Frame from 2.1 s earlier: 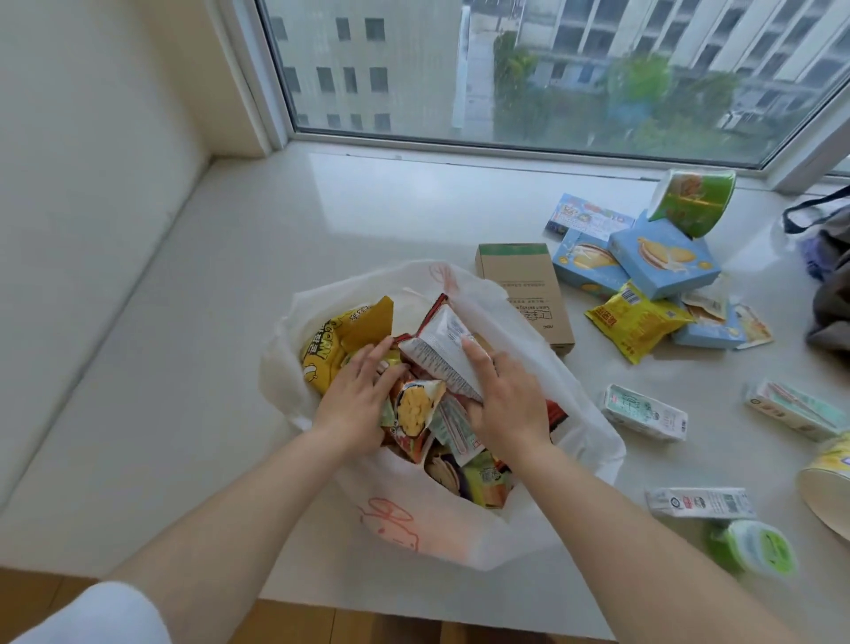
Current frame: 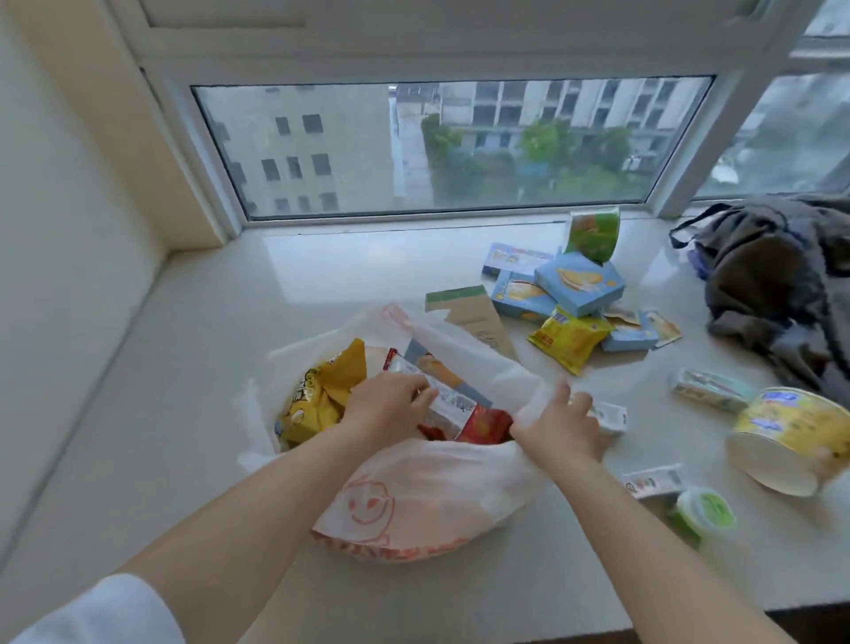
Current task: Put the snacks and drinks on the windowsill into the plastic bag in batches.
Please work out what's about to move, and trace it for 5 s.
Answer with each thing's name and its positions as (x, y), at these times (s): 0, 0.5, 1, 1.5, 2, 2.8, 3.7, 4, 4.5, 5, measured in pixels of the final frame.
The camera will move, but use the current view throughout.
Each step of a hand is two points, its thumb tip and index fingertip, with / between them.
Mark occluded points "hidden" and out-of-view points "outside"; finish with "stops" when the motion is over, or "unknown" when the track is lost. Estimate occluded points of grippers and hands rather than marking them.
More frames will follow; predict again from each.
white plastic bag: (405, 445) (401, 452) (365, 422) stops
small white and green milk carton: (604, 417) (604, 417) (604, 417) (598, 434) (579, 436) (557, 335) (573, 331) (584, 329) (574, 330) (584, 337)
small green jar with white lid: (700, 515) (700, 515) (700, 515) (692, 483) (661, 446) (652, 315) (626, 314) (654, 311) (654, 317) (650, 325)
small yellow snack packet: (570, 337) (570, 337) (570, 337) (570, 337) (570, 337) (570, 337) (570, 337) (610, 345) (598, 342) (607, 354)
flat beige snack sachet: (620, 316) (620, 316) (620, 316) (620, 316) (620, 316) (620, 316) (620, 316) (620, 316) (619, 323) (631, 344)
left hand: (439, 381)/(423, 404) (544, 388)/(541, 396) (616, 419)/(628, 401) (598, 447)/(585, 418) (598, 435)/(566, 441) (576, 331)/(555, 342) (592, 317)/(575, 329) (596, 318)/(590, 326) (586, 318)/(576, 324) (596, 326)/(588, 331)
right hand: (519, 426)/(559, 391) (555, 446)/(551, 446) (683, 528)/(709, 478) (680, 497)/(676, 450) (651, 453)/(652, 426) (655, 303)/(646, 327) (622, 308)/(633, 312) (652, 302)/(646, 311) (645, 307)/(643, 318) (648, 312)/(634, 326)

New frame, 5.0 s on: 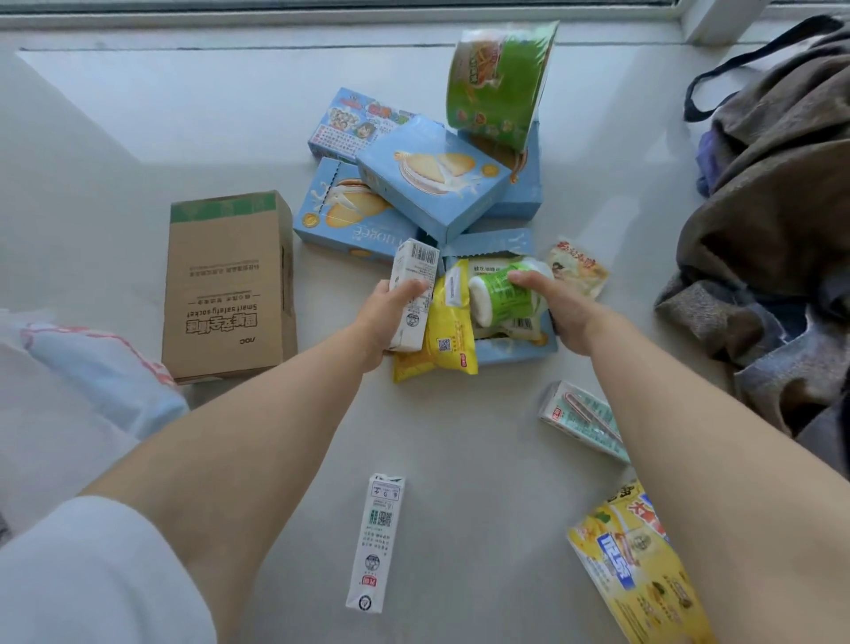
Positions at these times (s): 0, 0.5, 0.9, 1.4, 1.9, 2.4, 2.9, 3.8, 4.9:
small white and green milk carton: (412, 295) (370, 312) (207, 362) outside outside outside outside stops
small green jar with white lid: (509, 293) (503, 338) (392, 409) outside outside outside outside stops
small white and green milk carton: (376, 543) (376, 543) (376, 543) (376, 543) (376, 543) (376, 543) (376, 543) (376, 543) (430, 349)
small white and green milk carton with straw: (588, 421) (588, 421) (588, 421) (588, 421) (588, 421) (588, 421) (588, 421) (588, 421) (554, 348)
small yellow snack packet: (445, 325) (420, 347) (269, 434) outside outside outside stops
blue biscuit box: (502, 312) (485, 358) (373, 441) outside outside outside outside outside outside
flat beige snack sachet: (505, 300) (498, 342) (432, 365) (81, 451) hidden hidden hidden hidden hidden
left hand: (423, 283)/(416, 287) (387, 302)/(406, 313) (206, 403)/(242, 337) outside outside outside outside (395, 553)/(387, 466) (432, 360)/(410, 343)
right hand: (499, 277)/(496, 283) (498, 333)/(478, 320) (355, 413)/(375, 343) outside outside outside outside (506, 559)/(521, 512) (536, 328)/(572, 328)

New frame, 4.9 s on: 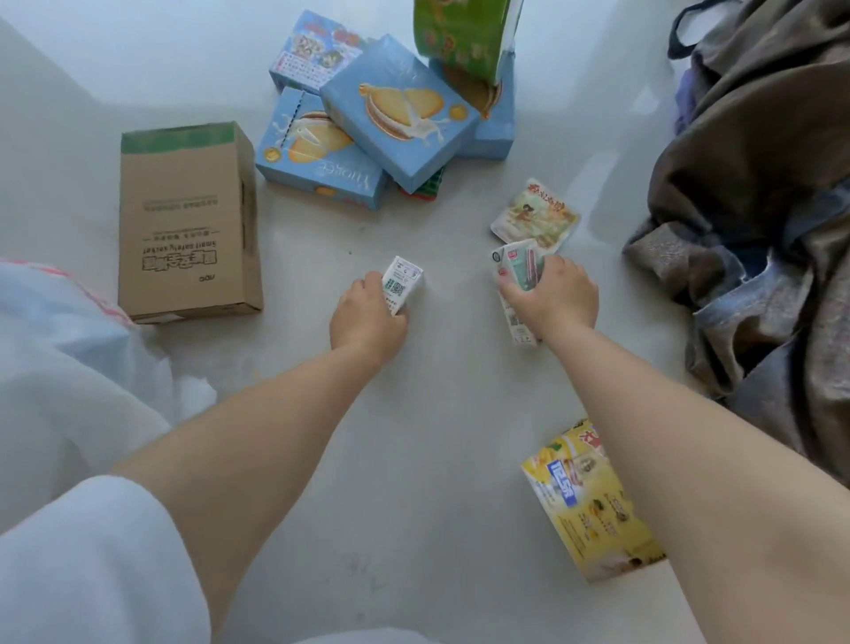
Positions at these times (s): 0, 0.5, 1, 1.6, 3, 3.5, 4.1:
small white and green milk carton: (396, 291) (458, 213) (445, 203) (419, 275) outside outside (12, 462)
small white and green milk carton with straw: (519, 289) (535, 239) (527, 243) (490, 300) outside (6, 505) (35, 478)
small orange and white snack sachet: (535, 219) (519, 208) (514, 200) (505, 260) hidden hidden hidden
small green and red snack pack: (428, 185) (428, 185) (422, 172) (388, 250) outside outside outside
left hand: (398, 302)/(376, 285) (471, 228)/(444, 199) (466, 205)/(449, 167) (436, 278)/(420, 265) outside outside outside
right hand: (502, 269)/(539, 272) (510, 216)/(537, 201) (499, 241)/(505, 202) (470, 294)/(496, 273) outside outside outside

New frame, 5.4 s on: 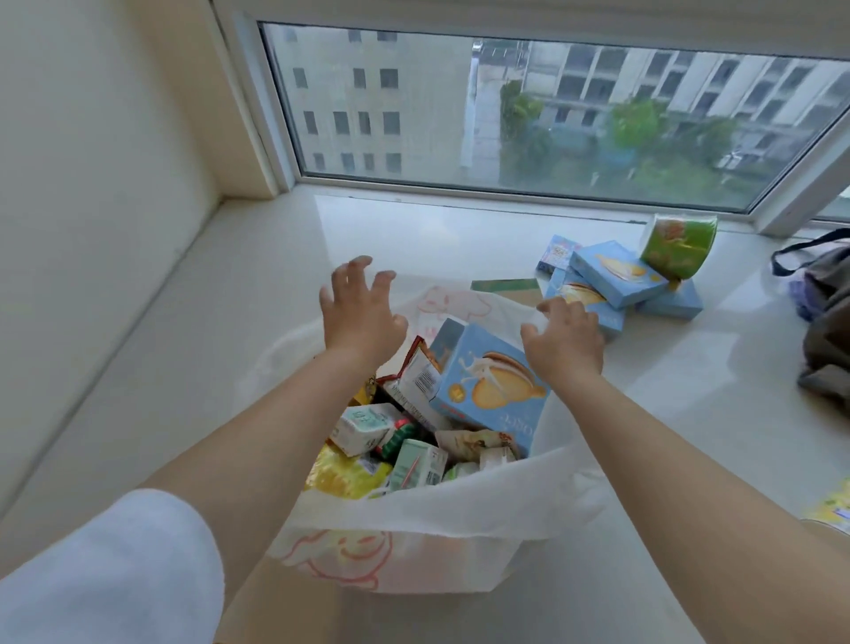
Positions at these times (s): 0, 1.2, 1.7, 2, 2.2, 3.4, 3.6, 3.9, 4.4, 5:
white plastic bag: (425, 445) (425, 445) (425, 445) (425, 445) (425, 445) (425, 445) (425, 445) (425, 445) (442, 437) (444, 431)
brown cardboard box with green stripe: (509, 293) (506, 346) (530, 310) (519, 251) (467, 225) (393, 351) (399, 360) (405, 356) (430, 347) (430, 347)
blue biscuit box: (618, 272) (619, 271) (630, 275) (640, 251) (633, 237) (624, 349) (614, 354) (523, 357) (336, 406) (308, 491)
left hand: (395, 312)/(384, 269) (518, 310)/(470, 330) (528, 269)/(514, 281) (517, 215)/(498, 222) (458, 208)/(430, 213) (406, 415)/(412, 372) (419, 395)/(432, 366) (407, 391)/(406, 366) (280, 550)/(287, 543) (276, 547)/(278, 555)
right hand: (529, 320)/(541, 304) (615, 279)/(622, 309) (623, 286)/(623, 301) (639, 271)/(637, 277) (633, 280)/(624, 275) (657, 367)/(651, 381) (656, 375)/(642, 383) (565, 370)/(559, 373) (383, 401)/(401, 390) (349, 508)/(339, 445)

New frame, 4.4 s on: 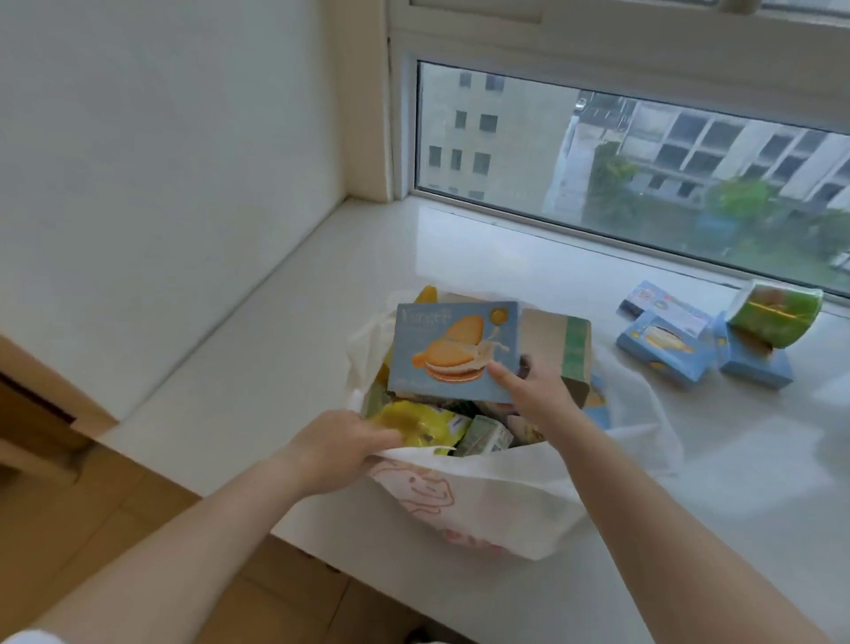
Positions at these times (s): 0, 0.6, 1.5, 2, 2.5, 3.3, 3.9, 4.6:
white plastic bag: (505, 432) (508, 427) (466, 429) stops
blue biscuit box: (454, 351) (416, 416) (479, 432) stops
blue biscuit box: (667, 345) (667, 345) (667, 345) (667, 345) (667, 345) (676, 352) (652, 370) (662, 395)
green instant noodle cup: (774, 315) (774, 315) (774, 315) (774, 315) (774, 315) (780, 305) (790, 338) (745, 379)
left hand: (381, 457)/(384, 456) (385, 447)/(382, 458) (515, 383)/(482, 390) (739, 331)/(725, 340) (710, 327)/(707, 314) (652, 374)/(692, 334) (676, 392)/(641, 341) (667, 365)/(628, 387)
right hand: (485, 363)/(496, 362) (433, 448)/(430, 399) (524, 372)/(517, 375) (778, 366)/(762, 369) (803, 342)/(792, 340) (742, 304)/(787, 284) (792, 328)/(837, 323) (752, 379)/(776, 374)

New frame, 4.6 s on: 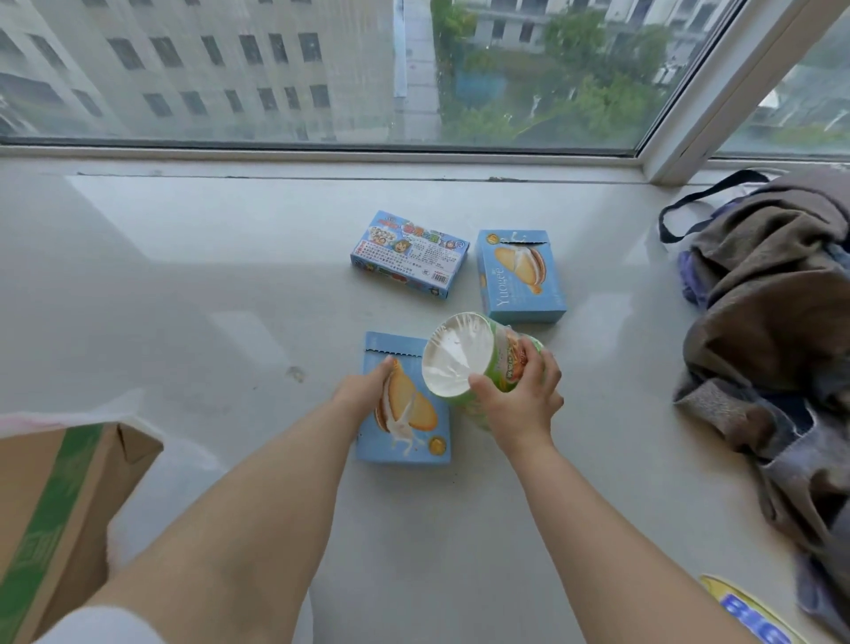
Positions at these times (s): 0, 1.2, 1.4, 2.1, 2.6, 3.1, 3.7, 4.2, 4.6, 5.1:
white plastic bag: (120, 531) (120, 531) (120, 531) (120, 531) (118, 627) outside outside outside outside outside
brown cardboard box with green stripe: (66, 518) (66, 518) (66, 518) (66, 518) (66, 518) (66, 518) (66, 518) (7, 474) (39, 486) outside
blue biscuit box: (405, 398) hidden outside outside stops
green instant noodle cup: (481, 361) outside outside outside outside outside outside stops
right hand: (473, 376)/(520, 336) outside outside outside outside outside outside (109, 558)/(186, 429) (192, 468)/(221, 466) (13, 491)/(83, 493)

